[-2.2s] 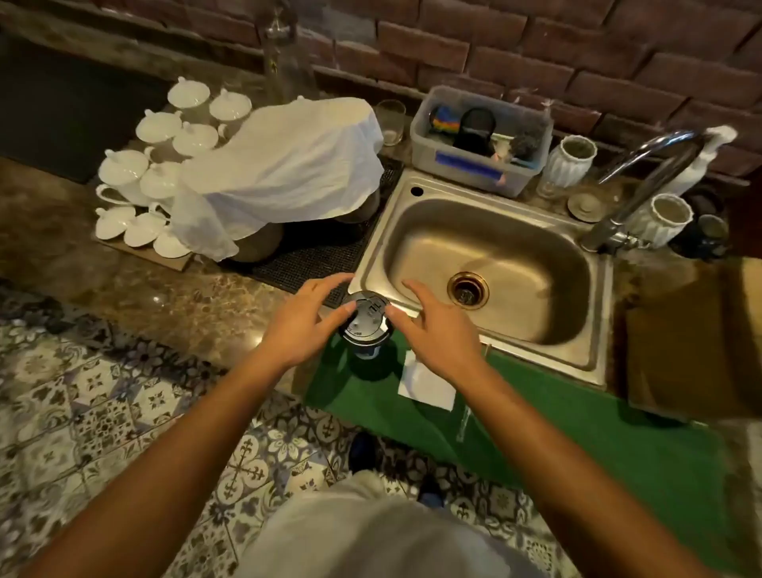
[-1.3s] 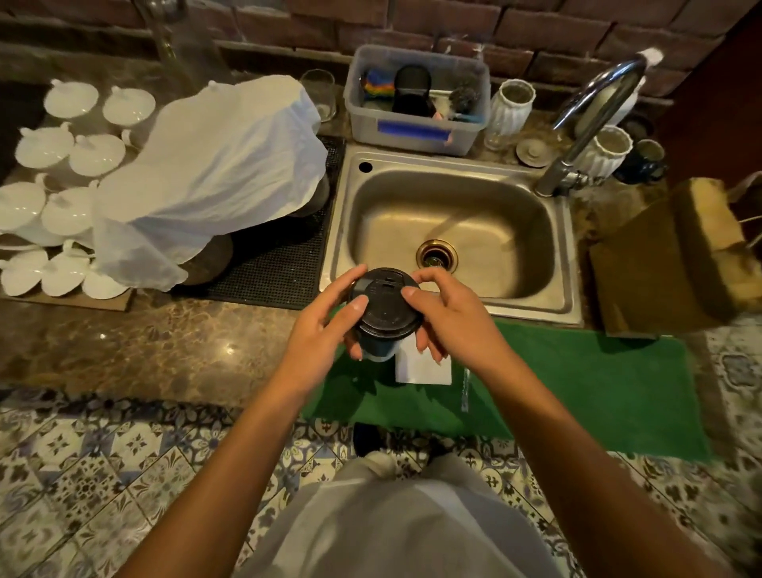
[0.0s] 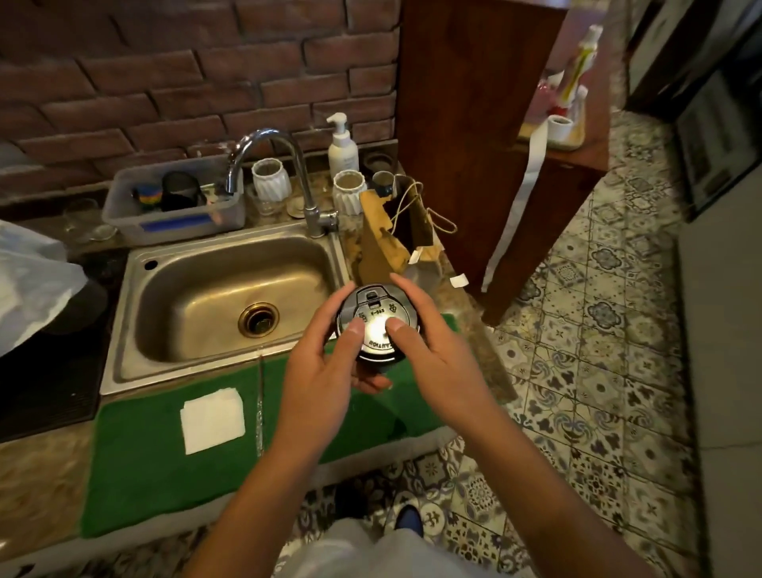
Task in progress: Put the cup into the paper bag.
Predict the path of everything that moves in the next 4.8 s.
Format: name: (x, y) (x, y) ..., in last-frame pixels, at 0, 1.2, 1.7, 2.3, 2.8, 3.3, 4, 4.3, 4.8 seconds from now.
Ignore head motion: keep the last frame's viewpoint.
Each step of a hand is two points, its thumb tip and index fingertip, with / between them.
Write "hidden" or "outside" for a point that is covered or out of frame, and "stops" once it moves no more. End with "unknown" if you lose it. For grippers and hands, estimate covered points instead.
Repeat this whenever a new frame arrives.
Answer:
blue paper cup with black lid: (377, 324) (497, 182) (465, 165) (410, 230) (396, 243) (388, 247) (386, 245) (387, 237) (387, 237)
brown paper bag with handles: (396, 242) (396, 242) (397, 266) (397, 287) (401, 284) (398, 285) (394, 282) (393, 277) (390, 255)
left hand: (360, 320)/(355, 281) (415, 230)/(382, 188) (382, 243)/(360, 218) (375, 272)/(356, 245) (377, 274)/(359, 245) (370, 275)/(354, 247) (368, 269)/(356, 242) (361, 258)/(352, 229) (330, 288)/(306, 267)
right hand: (391, 319)/(388, 274) (536, 139)/(516, 135) (499, 144)/(495, 134) (407, 250)/(404, 198) (396, 257)/(393, 211) (388, 261)/(382, 219) (384, 255)/(381, 227) (389, 242)/(383, 214) (341, 264)/(344, 263)

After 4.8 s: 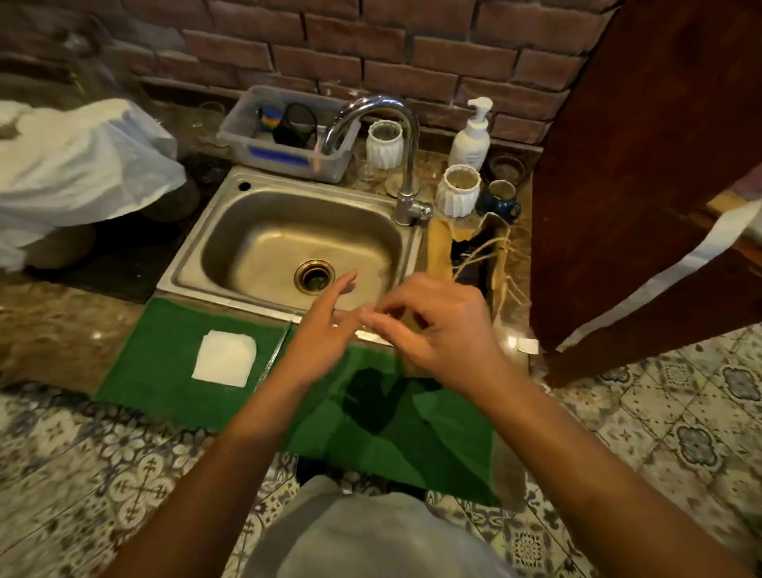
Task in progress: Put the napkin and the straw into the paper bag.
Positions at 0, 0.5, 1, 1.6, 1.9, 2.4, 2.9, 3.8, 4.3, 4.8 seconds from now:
brown paper bag with handles: (464, 272) (464, 272) (464, 272) (464, 272) (464, 272) (464, 272) (464, 272) (451, 313) (445, 323) (441, 327)
white paper napkin: (224, 358) (224, 358) (226, 357) (218, 358) (226, 360) (231, 343) (282, 282) (543, 251) (478, 272) (450, 284)
straw in clear wrapper: (274, 355) (274, 355) (271, 360) (274, 352) (291, 351) (289, 353) (344, 288) (606, 232) (507, 240) (505, 231)
left hand: (366, 307)/(356, 271) (202, 338)/(188, 305) (224, 357)/(227, 323) (216, 338)/(217, 339) (223, 353)/(221, 329) (226, 345)/(223, 341) (276, 272)/(280, 259) (432, 264)/(444, 204) (419, 275)/(422, 223) (418, 276)/(418, 224)
right hand: (370, 308)/(380, 303) (250, 346)/(267, 343) (263, 357)/(284, 357) (273, 364)/(273, 368) (285, 364)/(293, 342) (288, 361)/(298, 318) (347, 279)/(332, 284) (575, 251)/(575, 232) (496, 262)/(488, 248) (479, 263)/(472, 257)

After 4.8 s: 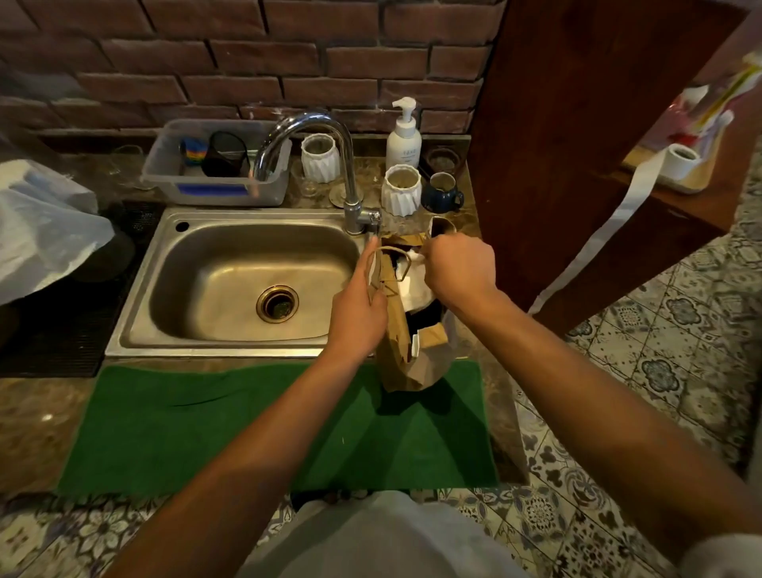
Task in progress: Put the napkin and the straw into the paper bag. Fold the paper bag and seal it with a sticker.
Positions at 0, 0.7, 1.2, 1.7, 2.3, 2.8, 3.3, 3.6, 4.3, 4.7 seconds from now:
brown paper bag with handles: (414, 328) (413, 328) (413, 323) (411, 321) (407, 322) (407, 322) (407, 323) (409, 317) (397, 343) (395, 346)
straw in clear wrapper: (454, 223) (450, 211) (450, 212) (459, 202) (443, 264) (447, 236) (430, 285) hidden hidden hidden
left hand: (381, 283)/(370, 233) (374, 283)/(360, 231) (363, 280)/(351, 227) (371, 280)/(350, 230) (368, 279)/(351, 229) (367, 278)/(350, 227) (372, 280)/(353, 228) (374, 279)/(354, 230) (411, 323)/(384, 270) (379, 310)/(395, 275)
right hand: (437, 258)/(428, 253) (438, 248)/(440, 234) (454, 272)/(445, 226) (440, 232)/(442, 199) (441, 256)/(423, 242) (437, 229)/(439, 245) (414, 284)/(418, 277) (444, 254)/(469, 228) (425, 293)/(429, 295) (405, 315)/(400, 309)

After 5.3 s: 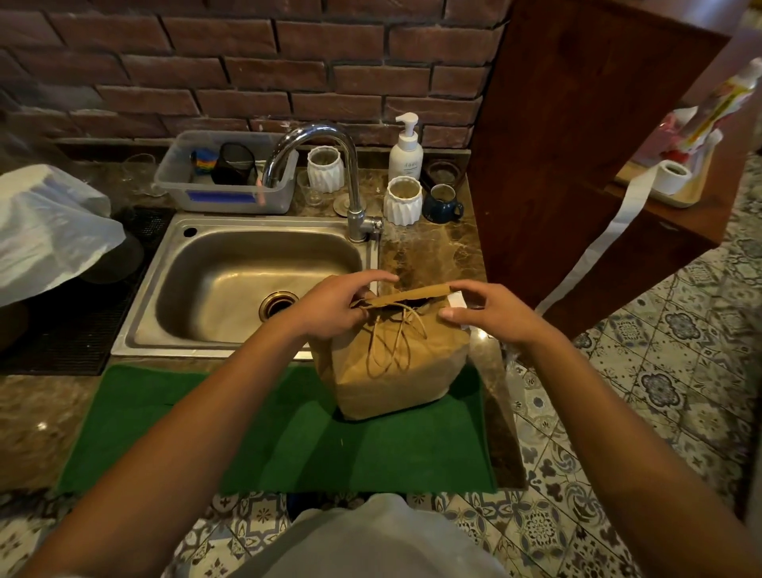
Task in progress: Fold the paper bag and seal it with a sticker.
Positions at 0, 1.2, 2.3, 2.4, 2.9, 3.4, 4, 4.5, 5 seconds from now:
brown paper bag with handles: (393, 354) (381, 366) (385, 372) (385, 370) (383, 374) (377, 363) (382, 357) (377, 352) (377, 352)
left hand: (367, 315)/(394, 276) (326, 317)/(330, 299) (367, 331)/(368, 335) (368, 330)/(370, 332) (368, 331)/(370, 332) (370, 322)/(360, 334) (369, 321)/(361, 329) (358, 319)/(348, 330) (356, 322)/(342, 339)
right hand: (440, 315)/(436, 291) (444, 330)/(433, 307) (444, 328)/(427, 309) (442, 320)/(420, 308) (385, 325)/(389, 330) (392, 324)/(404, 326) (429, 311)/(435, 318) (506, 316)/(516, 316) (503, 332)/(503, 336)

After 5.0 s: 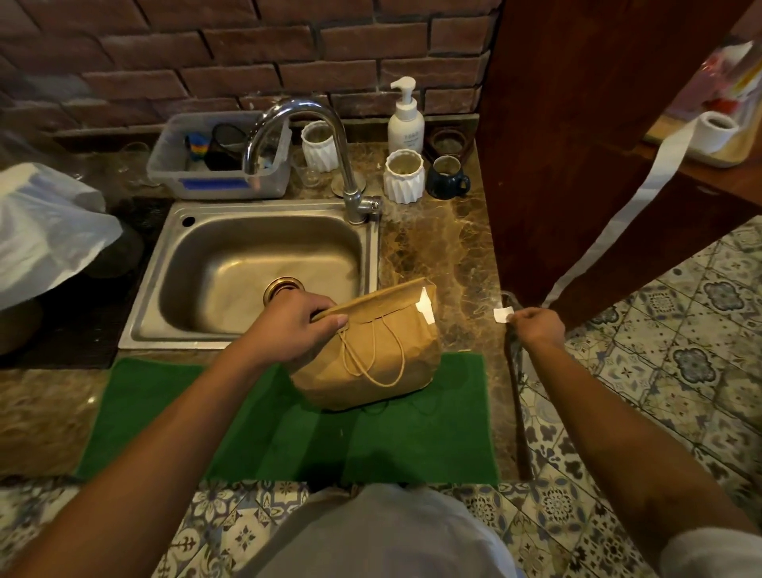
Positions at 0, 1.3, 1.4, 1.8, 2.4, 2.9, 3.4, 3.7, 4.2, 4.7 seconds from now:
brown paper bag with handles: (368, 347) (393, 298) (394, 297) (387, 284) (369, 272) (363, 295) (369, 313) (373, 322) (362, 323) (363, 326)
small white square sticker: (504, 315) (376, 313) (378, 313) (371, 303) (357, 290) (351, 307) (359, 316) (364, 325) (360, 325) (358, 328)
left hand: (345, 316)/(330, 335) (358, 317)/(368, 331) (361, 317)/(371, 333) (356, 315)/(370, 326) (346, 298)/(359, 308) (343, 303)/(349, 309) (355, 317)/(359, 311) (355, 324)/(362, 315) (348, 322)/(357, 319) (344, 320)/(355, 321)
right hand: (511, 317)/(512, 320) (378, 318)/(384, 321) (379, 317)/(385, 321) (374, 302)/(380, 312) (356, 285)/(394, 326) (356, 300)/(411, 294) (355, 311)/(404, 286) (368, 310)/(400, 297) (341, 325)/(389, 297) (373, 322)/(400, 295)

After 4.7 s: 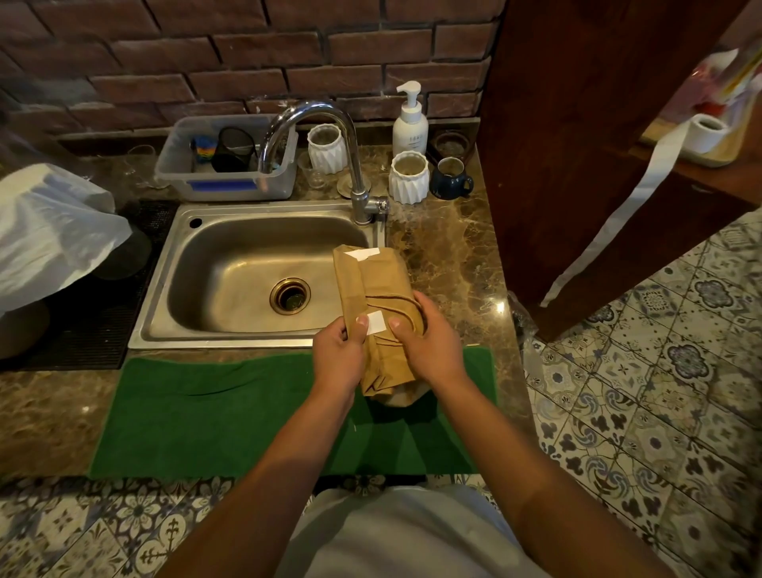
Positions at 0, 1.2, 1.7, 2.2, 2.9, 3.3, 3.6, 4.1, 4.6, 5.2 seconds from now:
brown paper bag with handles: (379, 319) (385, 318) (380, 324) (374, 329) (372, 339) (371, 362) (375, 356) (371, 349) (390, 349) (501, 506)
small white square sticker: (374, 322) (376, 323) (371, 325) (364, 333) (361, 337) (361, 345) (370, 331) (363, 320) (385, 315) (530, 462)
left hand: (360, 314)/(371, 315) (367, 322)/(385, 327) (366, 325)/(379, 332) (351, 316)/(364, 322) (356, 313)/(363, 329) (368, 329)/(356, 329) (336, 326)/(320, 334) (312, 318)/(314, 312) (327, 300)/(331, 293) (479, 387)/(485, 388)
right hand: (388, 316)/(413, 290) (371, 332)/(402, 305) (384, 324)/(425, 297) (354, 310)/(392, 277) (396, 287)/(435, 260) (388, 330)/(409, 327) (411, 320)/(422, 321) (433, 296)/(434, 292) (455, 300)/(449, 299) (645, 531)/(647, 533)

